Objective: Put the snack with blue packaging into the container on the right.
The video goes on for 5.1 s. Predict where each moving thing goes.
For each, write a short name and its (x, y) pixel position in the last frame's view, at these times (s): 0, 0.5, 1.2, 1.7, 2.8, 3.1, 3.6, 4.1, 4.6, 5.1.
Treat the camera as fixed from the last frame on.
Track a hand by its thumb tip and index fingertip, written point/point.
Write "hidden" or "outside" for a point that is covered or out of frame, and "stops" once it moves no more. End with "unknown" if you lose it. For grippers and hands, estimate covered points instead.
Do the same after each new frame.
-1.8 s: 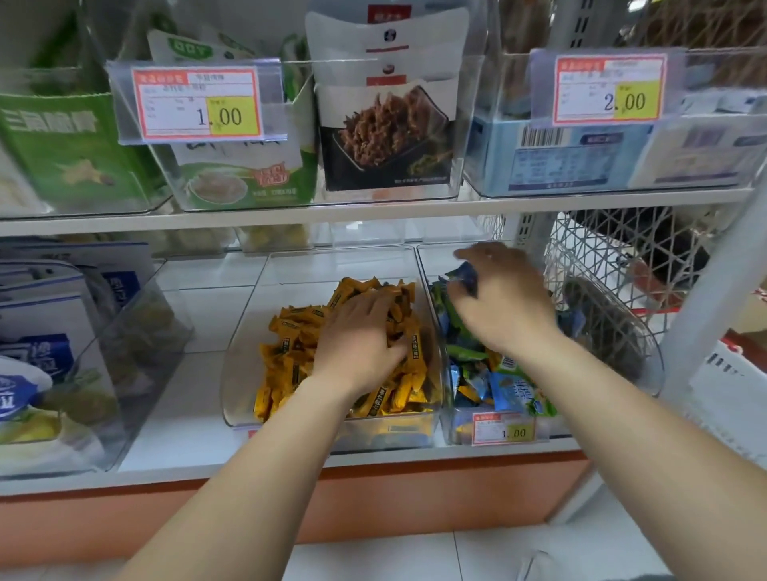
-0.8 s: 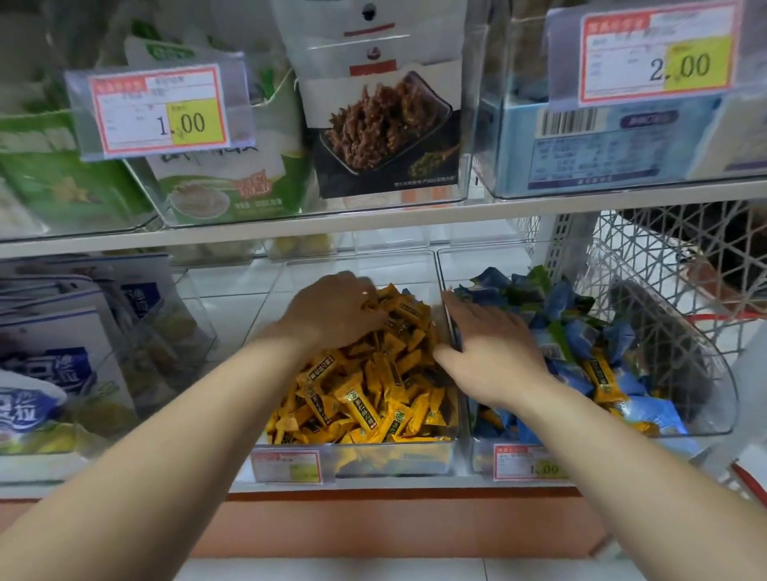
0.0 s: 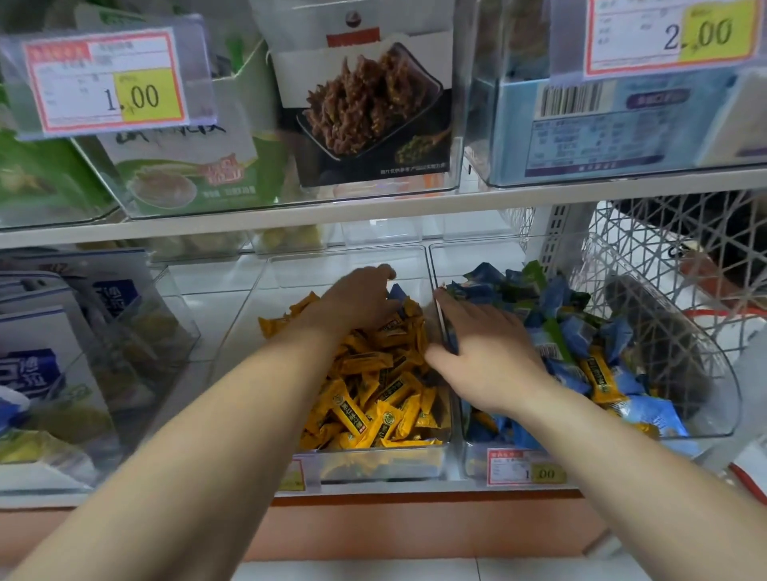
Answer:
blue and green snack packet: (397, 294) (406, 301) (392, 302) (453, 288) (534, 300) stops
blue and green snack packet: hidden hidden hidden hidden (387, 305) (385, 303) (509, 294) hidden hidden hidden
pile of yellow snack packets: (366, 377) (366, 377) (366, 377) (366, 377) (366, 377) (366, 377) (342, 375) (344, 376) (336, 372) (337, 374)
left hand: (402, 302)/(396, 274) (418, 326)/(418, 280) (401, 298)/(401, 279) (431, 265)/(442, 261) (388, 297)/(388, 294) (374, 288)/(385, 280) (427, 395)/(426, 363) (377, 378)/(367, 352) (435, 411)/(436, 343) (372, 353)/(374, 324)
right hand: (425, 345)/(434, 286) (425, 343)/(432, 284) (422, 304)/(420, 261) (468, 293)/(467, 261) (425, 343)/(434, 288) (410, 331)/(428, 266) (507, 305)/(514, 272) (429, 367)/(432, 297) stops

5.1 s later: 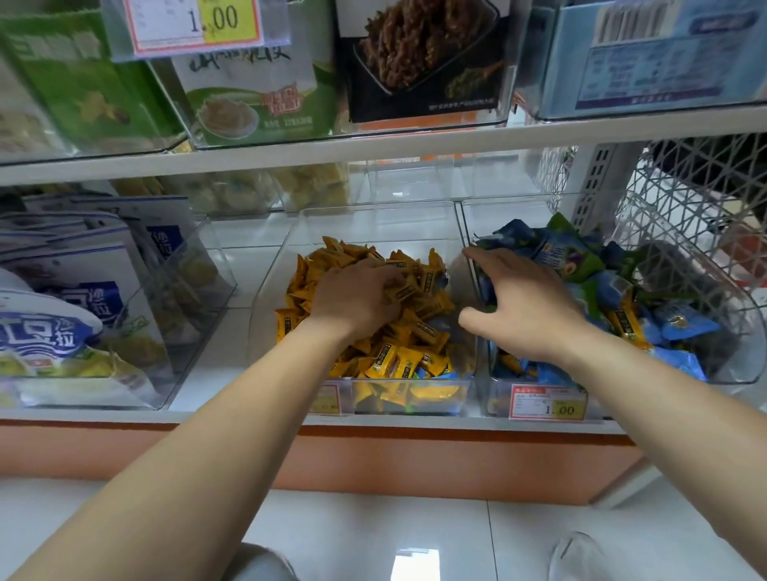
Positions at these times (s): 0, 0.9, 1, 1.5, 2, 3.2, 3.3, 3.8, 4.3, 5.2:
blue and green snack packet: hidden hidden hidden (388, 314) (351, 296) (321, 323) (323, 321) (346, 305) (448, 284) hidden
blue and green snack packet: hidden hidden hidden hidden (400, 402) (380, 398) (377, 394) (392, 344) (455, 251) hidden
left hand: (402, 302)/(404, 275) (442, 425)/(456, 360) (442, 423)/(459, 361) (421, 298)/(411, 293) (361, 295)/(357, 283) (328, 331)/(336, 305) (327, 330)/(338, 303) (343, 315)/(338, 286) (394, 288)/(398, 266) (450, 287)/(446, 258)
right hand: (459, 311)/(464, 246) (458, 312)/(466, 248) (458, 312)/(467, 247) (456, 307)/(467, 247) (428, 297)/(418, 255) (369, 380)/(396, 390) (376, 398)/(388, 397) (379, 348)/(377, 333) (444, 250)/(452, 218) (464, 284)/(474, 251)

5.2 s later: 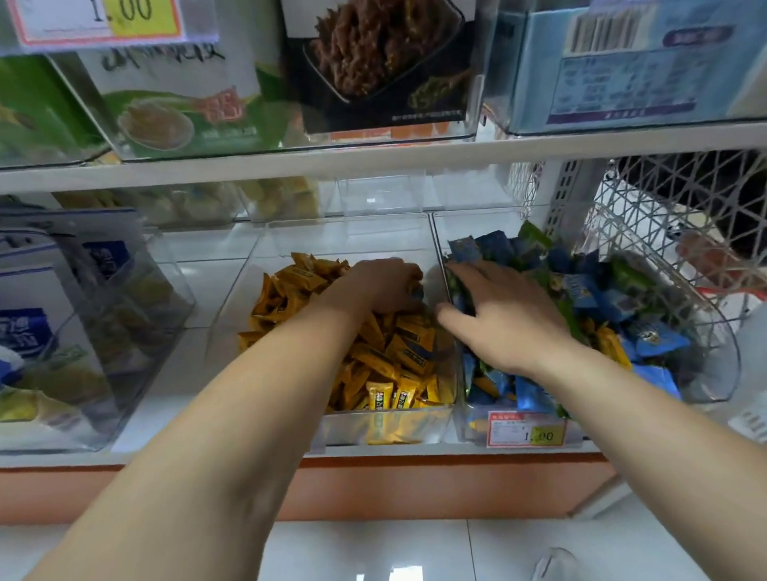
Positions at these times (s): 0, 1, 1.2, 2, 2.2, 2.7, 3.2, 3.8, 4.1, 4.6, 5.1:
bunch of blue and green snack packets: hidden (410, 292) (411, 294) (405, 286) (389, 248) (403, 274) (429, 267) (463, 252) (533, 245) hidden hidden
pile of yellow snack packets: (354, 335) (350, 342) (350, 342) (350, 342) (350, 342) (350, 342) (350, 342) (350, 342) (350, 342) (343, 344) (335, 339)
left hand: (424, 302)/(419, 272) (412, 310)/(415, 270) (413, 315)/(413, 269) (413, 305)/(412, 276) (403, 255)/(387, 245) (430, 266)/(415, 279) (424, 281)/(405, 276) (448, 240)/(438, 237) (512, 256)/(487, 236) (412, 302)/(413, 293) (417, 356)/(423, 336)
right hand: (437, 304)/(447, 266) (434, 302)/(444, 260) (432, 303)/(443, 261) (432, 304)/(444, 261) (430, 309)/(446, 261) (420, 284)/(419, 239) (431, 271)/(443, 232) (481, 265)/(486, 239) (567, 235)/(575, 222) (425, 319)/(441, 258) (434, 332)/(434, 267)

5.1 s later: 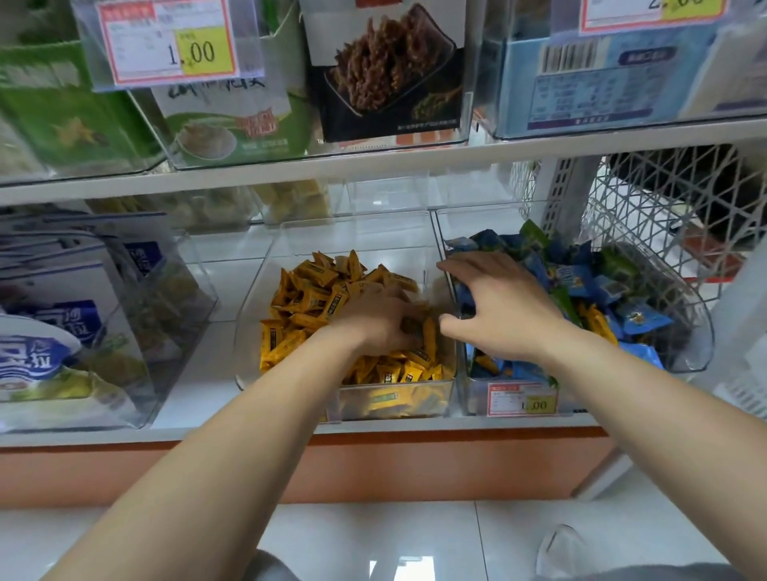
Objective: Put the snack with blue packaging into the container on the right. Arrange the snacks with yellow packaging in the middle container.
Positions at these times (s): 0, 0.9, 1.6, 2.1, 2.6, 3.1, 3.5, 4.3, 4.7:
blue and green snack packet: hidden (431, 263) (511, 271) hidden hidden hidden hidden hidden hidden
blue and green snack packet: hidden hidden hidden hidden hidden hidden hidden (297, 348) (478, 248)
pile of yellow snack packets: (350, 323) (347, 328) (347, 328) (347, 328) (321, 317) (349, 324) (352, 320) stops
left hand: (424, 341)/(429, 323) (435, 279)/(420, 252) (431, 287)/(438, 263) (316, 357)/(320, 336) (244, 345)/(233, 298) (250, 357)/(247, 314) (251, 359)/(251, 317) (253, 344)/(246, 307) (321, 322)/(313, 283)
right hand: (439, 315)/(438, 258) (439, 254)/(440, 227) (498, 262)/(504, 280) (382, 324)/(373, 317) (259, 362)/(249, 361) (358, 340)/(348, 331) (297, 365)/(298, 358) (289, 333)/(297, 333) (463, 249)/(454, 239)

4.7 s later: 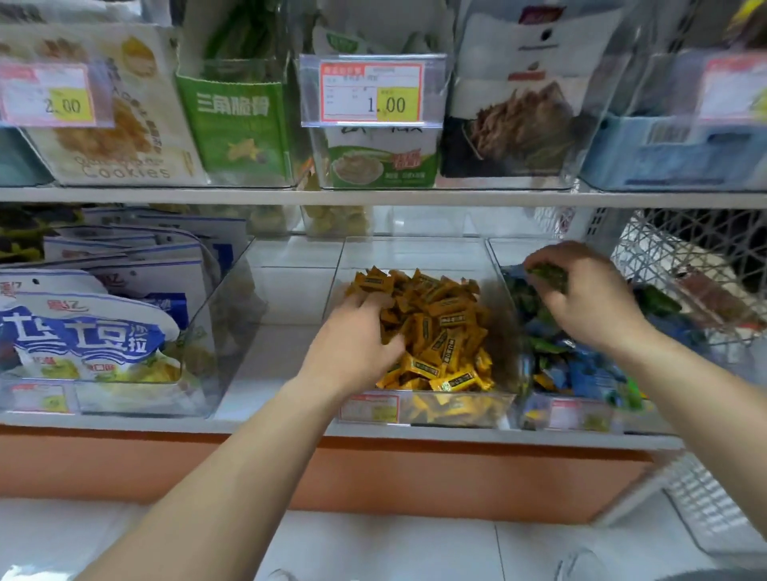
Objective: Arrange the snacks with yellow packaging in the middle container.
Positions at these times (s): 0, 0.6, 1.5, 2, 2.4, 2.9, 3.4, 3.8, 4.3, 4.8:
blue and green snack packet: hidden hidden hidden hidden hidden hidden hidden hidden (368, 298) (560, 286)
pile of yellow snack packets: (419, 332) (427, 331) (422, 335) (419, 342) (426, 347) (425, 343) (423, 344) (431, 344) stops
left hand: (403, 331)/(393, 295) (436, 347)/(408, 308) (339, 320)/(336, 301) (343, 318)/(338, 299) (339, 320)/(337, 301) (340, 320)/(336, 302) (338, 318)/(335, 300) (339, 319)/(335, 301) (339, 316)/(325, 289) (421, 333)/(406, 303)
right hand: (533, 277)/(524, 267) (464, 285)/(448, 275) (381, 358)/(386, 335) (349, 331)/(355, 295) (375, 338)/(378, 321) (345, 329)/(346, 324) (356, 300)/(356, 303) (364, 324)/(361, 316) (372, 285)/(368, 282) (549, 280)/(547, 283)

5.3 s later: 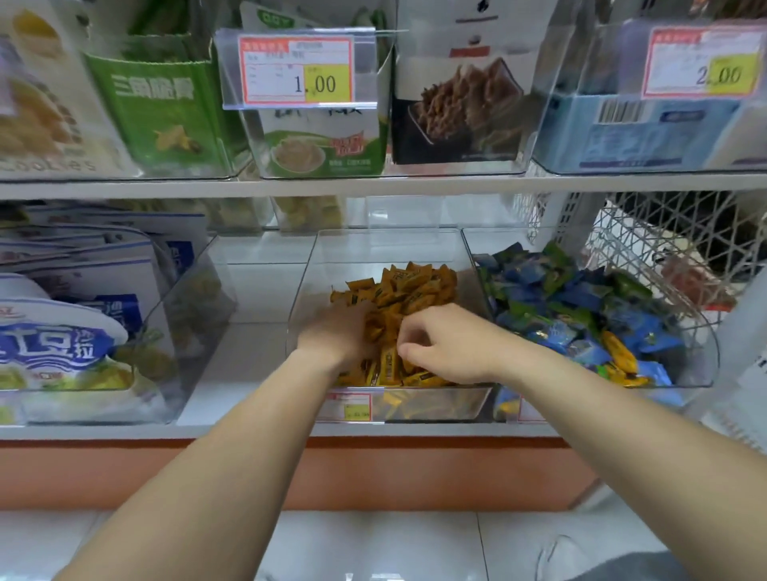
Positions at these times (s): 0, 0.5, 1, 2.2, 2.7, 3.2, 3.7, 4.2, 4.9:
left hand: (386, 346)/(378, 310) (318, 324)/(282, 280) (305, 350)/(304, 307) (306, 352)/(301, 308) (360, 350)/(374, 340) (386, 378)/(379, 344) (395, 377)/(387, 361) (376, 308)/(385, 334) (362, 314)/(351, 292)
right hand: (399, 345)/(394, 351) (349, 346)/(341, 305) (320, 389)/(320, 371) (358, 329)/(355, 332) (396, 392)/(411, 402) (395, 366)/(405, 364) (391, 367)/(390, 367) (389, 308)/(380, 333) (399, 267)/(414, 269)

